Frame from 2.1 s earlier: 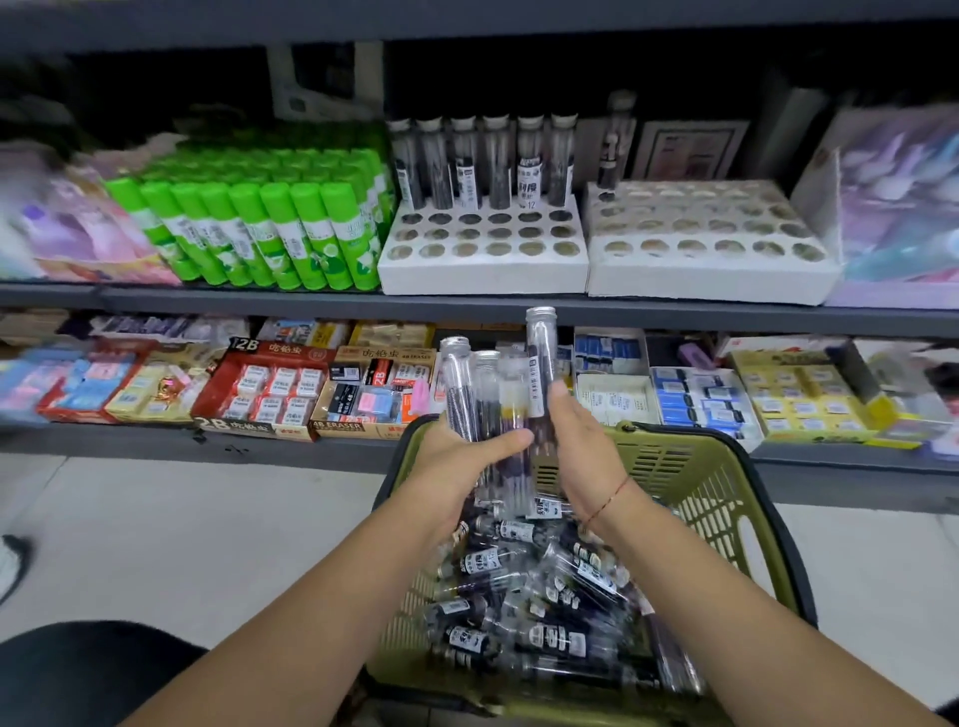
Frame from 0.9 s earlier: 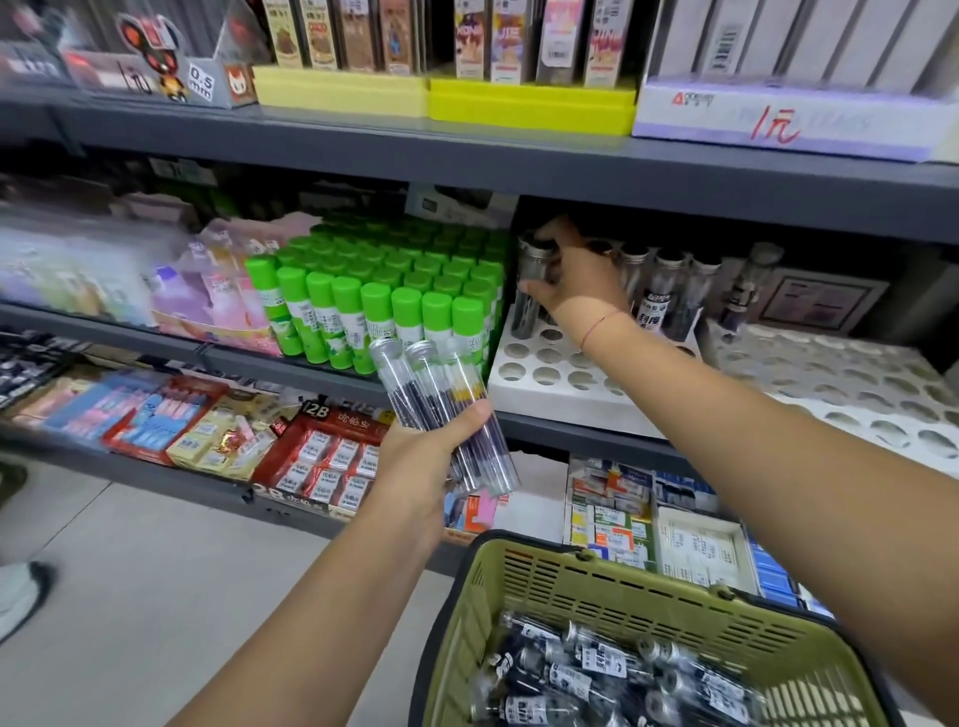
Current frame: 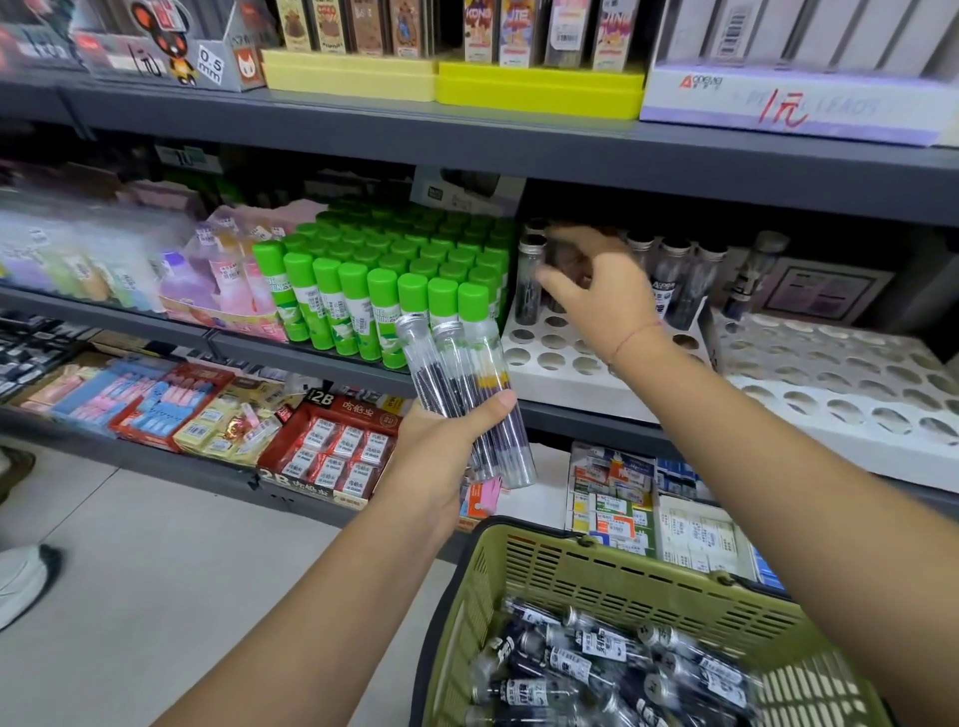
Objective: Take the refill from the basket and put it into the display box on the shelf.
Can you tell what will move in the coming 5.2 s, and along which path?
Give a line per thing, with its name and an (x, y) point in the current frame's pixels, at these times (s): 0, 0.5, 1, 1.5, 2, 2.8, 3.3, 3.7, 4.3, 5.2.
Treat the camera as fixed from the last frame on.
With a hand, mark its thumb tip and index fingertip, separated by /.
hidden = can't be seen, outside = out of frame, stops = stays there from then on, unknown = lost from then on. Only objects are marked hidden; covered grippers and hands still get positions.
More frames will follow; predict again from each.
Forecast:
clear refill tube with yellow band: (501, 405) (587, 338) (826, 285) (791, 284) (779, 286) stops
clear refill tube with silver cap: (465, 390) (486, 396) (580, 381) (586, 391) (586, 391) (603, 318) (566, 277) (557, 290) stops
clear refill tube with silver cap: (429, 375) (449, 370) (548, 354) (556, 363) (556, 364) (515, 347) (500, 357) (499, 356) (516, 359) (594, 291)
left hand: (515, 394)/(482, 379) (505, 391)/(499, 387) (618, 385)/(603, 369) (631, 388)/(616, 374) (634, 389)/(624, 374) (576, 364)/(574, 364) (547, 373)/(545, 365) (544, 373)/(540, 368) (569, 372)/(550, 361) (578, 419)/(547, 361)
right hand: (535, 269)/(542, 238) (591, 301)/(601, 266) (915, 239)/(913, 250) (798, 254)/(829, 256) (785, 281)/(796, 247) (631, 295)/(639, 248) (580, 253)/(586, 216) (566, 272)/(564, 245) (550, 288)/(548, 264) (597, 276)/(605, 241)

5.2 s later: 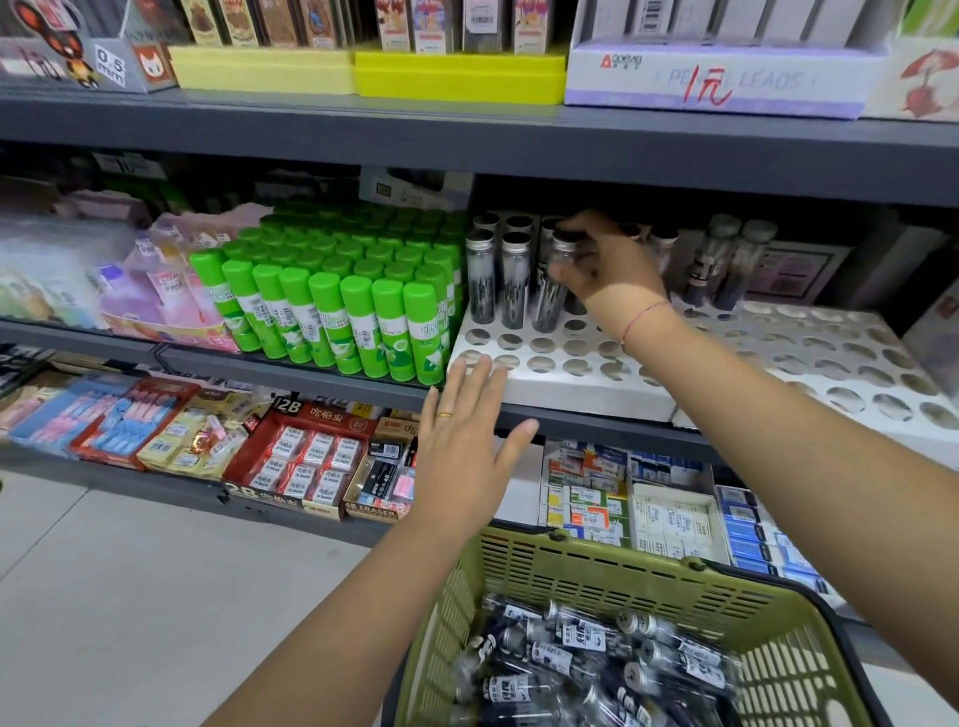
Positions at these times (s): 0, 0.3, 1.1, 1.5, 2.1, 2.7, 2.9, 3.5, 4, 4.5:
clear refill tube with silver cap: hidden hidden hidden hidden hidden (597, 623) (631, 616) (636, 583) (611, 448) (599, 265)
clear refill tube with silver cap and white label: hidden hidden hidden hidden hidden hidden (603, 638) (602, 634) (519, 497) (516, 419)
clear refill tube with silver cap and white label: hidden hidden hidden hidden hidden (545, 612) (563, 585) (560, 575) (497, 455) (495, 408)
left hand: (530, 417)/(501, 358) (531, 415)/(499, 358) (458, 611)/(414, 568) (461, 609)/(419, 566) (460, 605)/(420, 563) (475, 616)/(421, 565) (553, 584)/(520, 559) (640, 575)/(604, 536) (548, 480)/(533, 466) (538, 427)/(527, 400)
right hand: (549, 267)/(556, 231) (544, 268)/(540, 235) (615, 706)/(627, 641) (550, 681)/(567, 601) (557, 698)/(562, 624) (570, 667)/(578, 633) (582, 654)/(570, 609) (611, 571)/(596, 535) (600, 437)/(602, 376) (593, 250)/(622, 200)

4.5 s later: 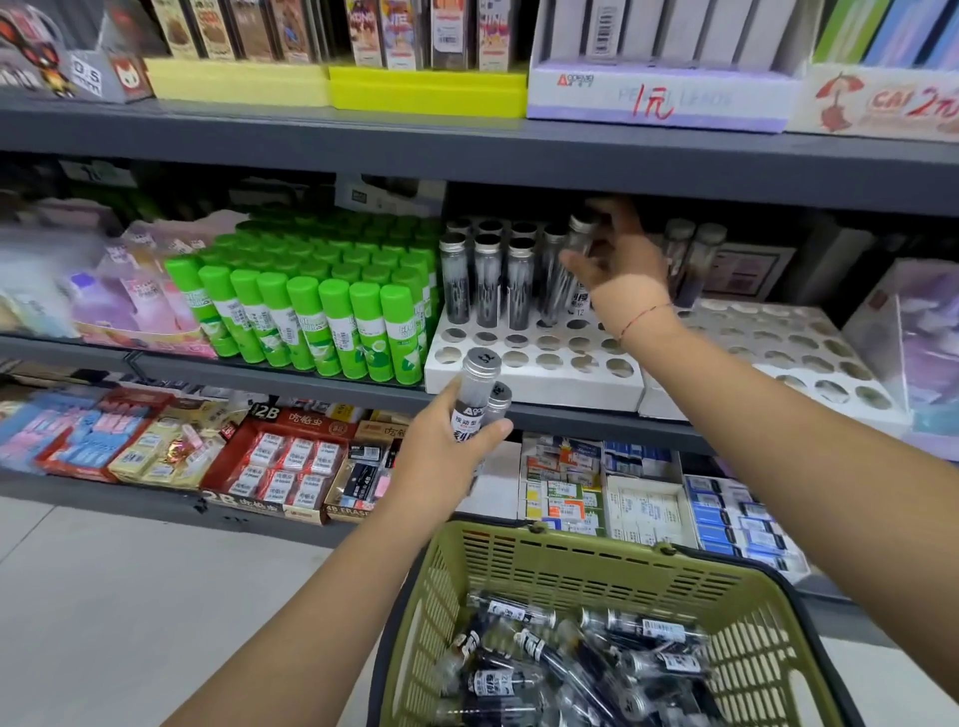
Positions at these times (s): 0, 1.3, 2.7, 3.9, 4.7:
clear refill tube with silver cap: (566, 267) (552, 286) stops
clear refill tube with silver cap and white label: (491, 412) (512, 423) (586, 290) stops
clear refill tube with silver cap and white label: (470, 402) (466, 385) (487, 393) (631, 283) (621, 303)
left hand: (512, 419)/(501, 394) (517, 391)/(514, 374) (518, 408)/(502, 389) (520, 424)/(486, 356) (480, 473)/(452, 416)
right hand: (560, 252)/(585, 206) (510, 419)/(514, 365) (584, 281)/(586, 249) (628, 247)/(650, 229) (616, 356)/(628, 326)

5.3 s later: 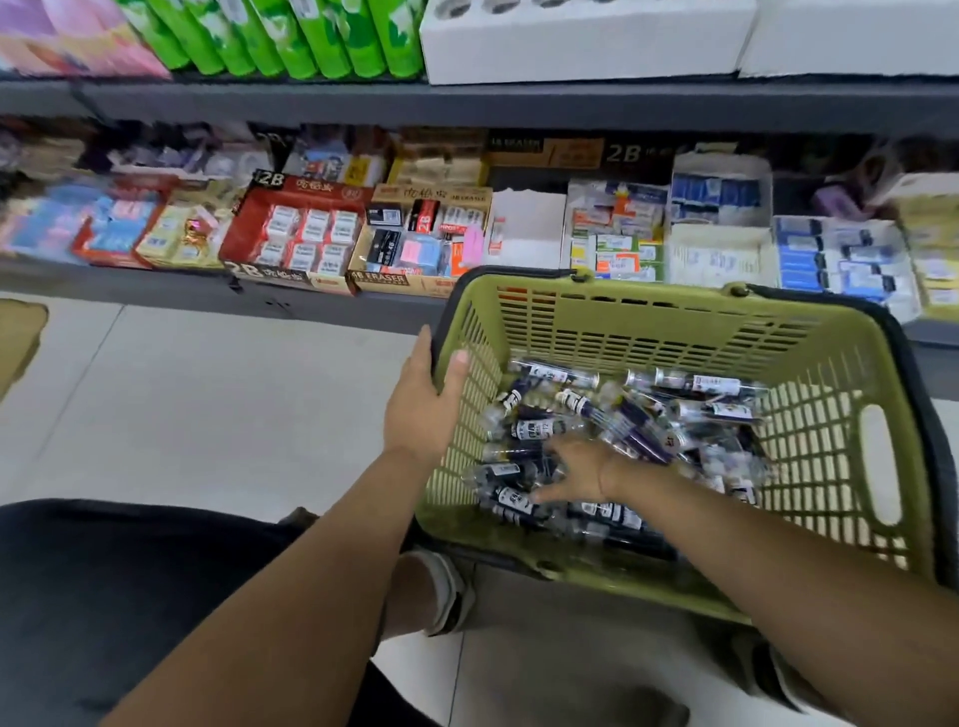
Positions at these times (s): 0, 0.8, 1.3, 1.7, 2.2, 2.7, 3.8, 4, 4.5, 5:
clear refill tube with silver cap: hidden hidden hidden hidden hidden hidden (561, 464) (591, 402) (581, 219) (698, 98)
clear refill tube with yellow band: hidden hidden hidden hidden hidden hidden (536, 454) (574, 386) (554, 202) (536, 146)
clear refill tube with yellow band: hidden hidden hidden hidden hidden hidden (536, 475) (565, 410) (534, 258) (500, 201)
left hand: (460, 351)/(424, 322) (462, 349)/(425, 322) (466, 348)/(428, 322) (467, 348)/(427, 323) (469, 348)/(430, 326) (468, 347)/(433, 324) (467, 346)/(432, 325) (478, 335)/(435, 308) (551, 163)/(590, 192) (560, 108)/(546, 127)
right hand: (529, 497)/(544, 444) (492, 506)/(523, 485) (505, 513)/(507, 466) (459, 492)/(483, 476) (494, 501)/(522, 478) (472, 510)/(518, 481) (510, 488)/(526, 452) (542, 421)/(535, 395) (560, 180)/(548, 173) (734, 95)/(740, 61)

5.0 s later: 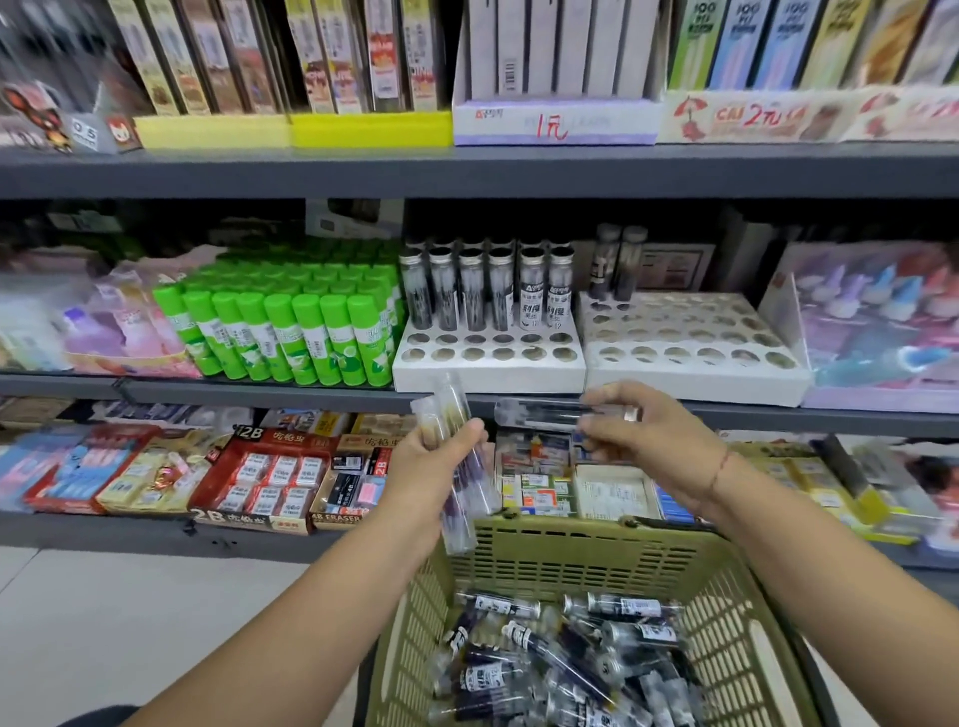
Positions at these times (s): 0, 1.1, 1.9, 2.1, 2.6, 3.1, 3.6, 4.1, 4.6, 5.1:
clear refill tube with silver cap: (562, 415) (422, 291) (410, 305) stops
clear refill tube with yellow band: (468, 442) (434, 376) (420, 380) (439, 381) (651, 276) (678, 252) (659, 254) (659, 261) stops
clear refill tube with yellow band: (445, 477) (413, 393) (397, 384) (417, 387) (555, 355) (612, 383) (609, 383) (609, 383) (605, 372) (663, 335)
left hand: (481, 423)/(473, 429) (444, 398)/(420, 357) (439, 384)/(424, 378) (460, 384)/(445, 382) (589, 359)/(560, 349) (638, 389)/(627, 348) (635, 392)/(626, 351) (636, 392)/(623, 353) (644, 377)/(611, 347) (699, 343)/(671, 335)
right hand: (575, 427)/(576, 406) (416, 262)/(406, 229) (413, 283)/(405, 263) (432, 319)/(419, 303) (673, 248)/(685, 219) (677, 217)/(698, 208) (666, 222)/(668, 215) (655, 238)/(660, 221) (654, 258)/(673, 224) (679, 305)/(673, 293)

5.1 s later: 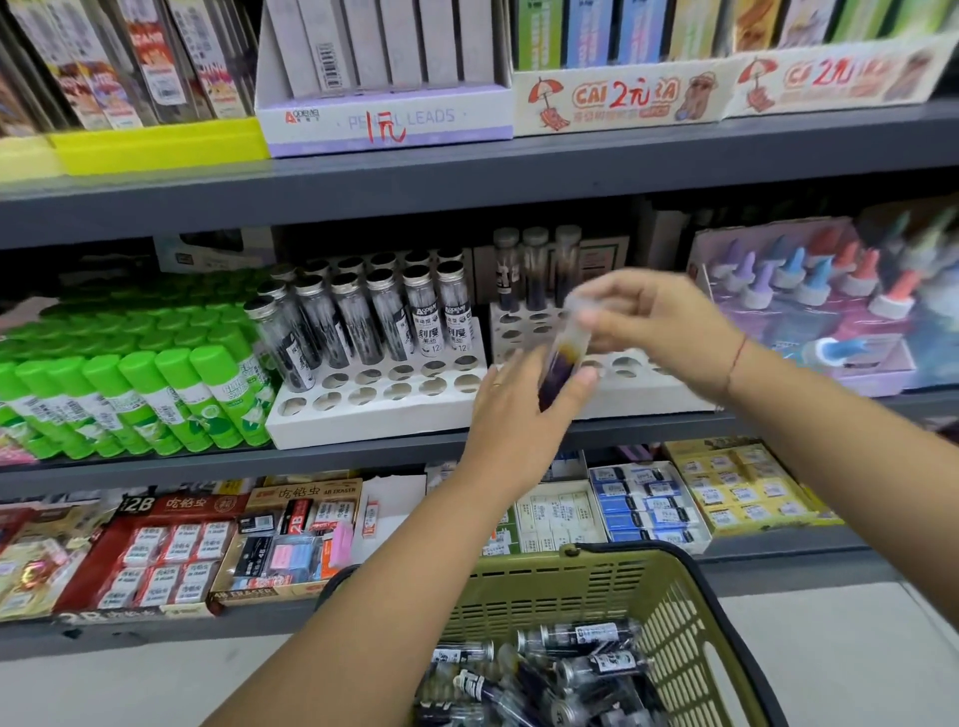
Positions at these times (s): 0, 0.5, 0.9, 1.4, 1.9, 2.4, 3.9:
clear refill tube with yellow band: (563, 357) (610, 262) (603, 257) (597, 266) (583, 294) stops
bunch of clear labelled refill tubes: hidden hidden hidden hidden hidden outside (437, 644)
left hand: (598, 366)/(577, 352) (598, 418)/(565, 364) (595, 423)/(566, 362) (598, 425)/(566, 362) (387, 598)/(356, 555) (327, 665)/(291, 628) (441, 578)/(461, 604)
right hand: (573, 323)/(567, 308) (626, 212)/(645, 201) (598, 216)/(608, 205) (594, 245)/(598, 231) (445, 607)/(448, 561) outside/(503, 678) (432, 552)/(408, 581)

